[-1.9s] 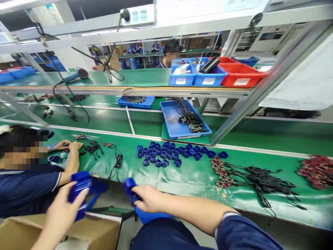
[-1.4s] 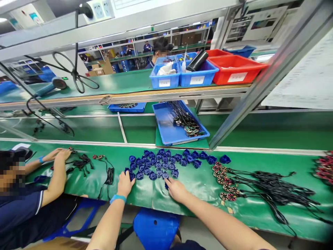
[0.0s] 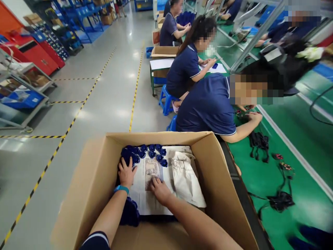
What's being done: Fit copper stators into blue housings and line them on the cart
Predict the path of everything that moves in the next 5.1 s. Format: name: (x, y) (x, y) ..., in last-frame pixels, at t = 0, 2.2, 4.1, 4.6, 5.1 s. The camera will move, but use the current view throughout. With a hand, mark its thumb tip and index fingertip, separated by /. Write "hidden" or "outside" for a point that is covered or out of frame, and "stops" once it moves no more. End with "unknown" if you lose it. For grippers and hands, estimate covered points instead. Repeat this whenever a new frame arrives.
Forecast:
handful of blue housings: (126, 157) outside hidden hidden hidden
left hand: (136, 165)/(131, 157) outside unknown
right hand: (153, 194)/(149, 183) outside unknown

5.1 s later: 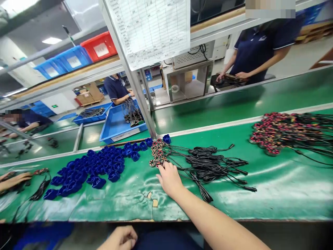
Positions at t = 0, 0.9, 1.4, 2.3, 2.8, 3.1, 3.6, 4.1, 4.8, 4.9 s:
copper stator with black cable: (158, 167) (154, 164) (151, 174) (155, 169) (156, 171) (158, 171) (158, 170) (154, 174) (150, 175) (149, 177)
right hand: (159, 174)/(159, 169) (149, 171)/(149, 164) (146, 181)/(147, 170) (191, 157)/(190, 150) (190, 157)/(187, 154) (186, 157)/(191, 156) (195, 163)/(194, 159) (184, 171)/(182, 170) (145, 176)/(141, 169) (144, 178)/(141, 166)

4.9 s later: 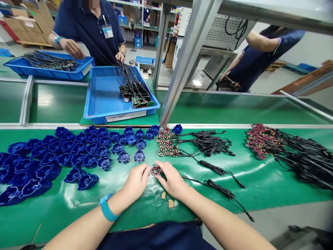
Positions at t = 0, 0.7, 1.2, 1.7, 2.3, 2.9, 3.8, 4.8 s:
copper stator with black cable: (155, 171) (152, 175) (159, 151) (161, 156) (153, 161) (149, 164) (151, 168) (149, 168)
blue plastic housing: (139, 156) (139, 156) (143, 159) (144, 162) (145, 163) (147, 166) (150, 169) (149, 169)
left hand: (150, 168)/(151, 173) (150, 169)/(147, 172) (141, 165)/(146, 157) (147, 168)/(154, 159) (149, 169)/(146, 153) (147, 171)/(150, 158) (148, 173)/(150, 158) (149, 174)/(149, 158)
right hand: (157, 175)/(154, 162) (154, 178)/(149, 169) (157, 156)/(156, 149) (159, 159)/(158, 152) (154, 166)/(150, 157) (151, 169)/(146, 160) (151, 170)/(147, 163) (149, 183)/(147, 167)

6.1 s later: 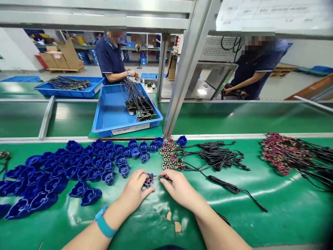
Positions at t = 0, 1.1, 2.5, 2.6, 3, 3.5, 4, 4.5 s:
copper stator with black cable: (148, 181) (154, 184) (154, 186) (155, 185) (158, 186) (152, 209) (153, 205) (153, 205)
blue plastic housing: (148, 181) (154, 184) (154, 186) (155, 185) (158, 186) (152, 209) (153, 206) (153, 206)
copper stator with black cable: hidden hidden hidden hidden hidden hidden (167, 165) (189, 153)
blue plastic housing: (145, 157) (145, 157) (145, 157) (145, 157) (145, 157) (145, 157) (145, 157) (148, 174)
left hand: (153, 187)/(150, 178) (153, 189)/(155, 178) (157, 193)/(155, 182) (157, 194)/(156, 183) (157, 193)/(159, 182) (155, 214)/(155, 204) (153, 174)/(149, 158) (149, 180)/(150, 179)
right hand: (162, 179)/(159, 178) (155, 180)/(154, 172) (157, 183)/(157, 182) (159, 183)/(158, 183) (161, 184)/(162, 185) (157, 195)/(158, 194) (169, 170)/(167, 170) (194, 161)/(194, 158)

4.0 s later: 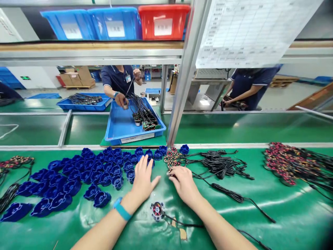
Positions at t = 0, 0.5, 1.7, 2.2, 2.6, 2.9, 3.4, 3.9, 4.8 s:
copper stator with black cable: (171, 172) (189, 157) (161, 180) (159, 183) (158, 182) (156, 181) (156, 180) (157, 184) (159, 183)
blue plastic housing: (150, 162) (153, 180) (154, 181) (155, 183) (156, 183) (156, 181) (156, 180) (157, 183) (159, 183)
left hand: (158, 180)/(155, 165) (155, 186)/(155, 185) (157, 187)/(156, 174) (160, 190)/(158, 176) (159, 189)/(159, 177) (158, 185)/(158, 178) (157, 185)/(158, 180) (160, 192)/(158, 178) (161, 189)/(162, 182)
right hand: (173, 176)/(171, 176) (192, 164)/(193, 161) (160, 184)/(159, 176) (158, 187)/(157, 179) (159, 186)/(158, 179) (170, 182)/(169, 182) (168, 181)/(165, 183) (169, 182)/(168, 183) (163, 179)/(166, 179)

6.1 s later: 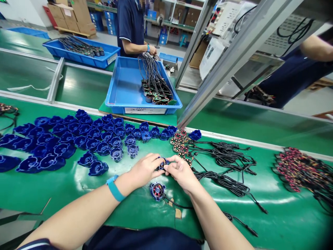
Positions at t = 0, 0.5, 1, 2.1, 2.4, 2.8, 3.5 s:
copper stator with black cable: (161, 165) (162, 165) (166, 164) (162, 170) (158, 175) (154, 179) (154, 183)
blue plastic housing: (161, 165) (162, 165) (166, 164) (161, 170) (158, 175) (154, 180) (154, 183)
left hand: (165, 171)/(165, 163) (164, 171)/(166, 162) (166, 170)/(168, 162) (165, 178)/(163, 168) (163, 177)/(155, 177) (162, 180)/(157, 180) (161, 184)/(156, 182)
right hand: (163, 165)/(166, 161) (165, 164)/(168, 163) (167, 164)/(169, 163) (184, 188)/(188, 183) (195, 172)/(199, 171) (209, 190)/(216, 189) (210, 195)/(213, 189)

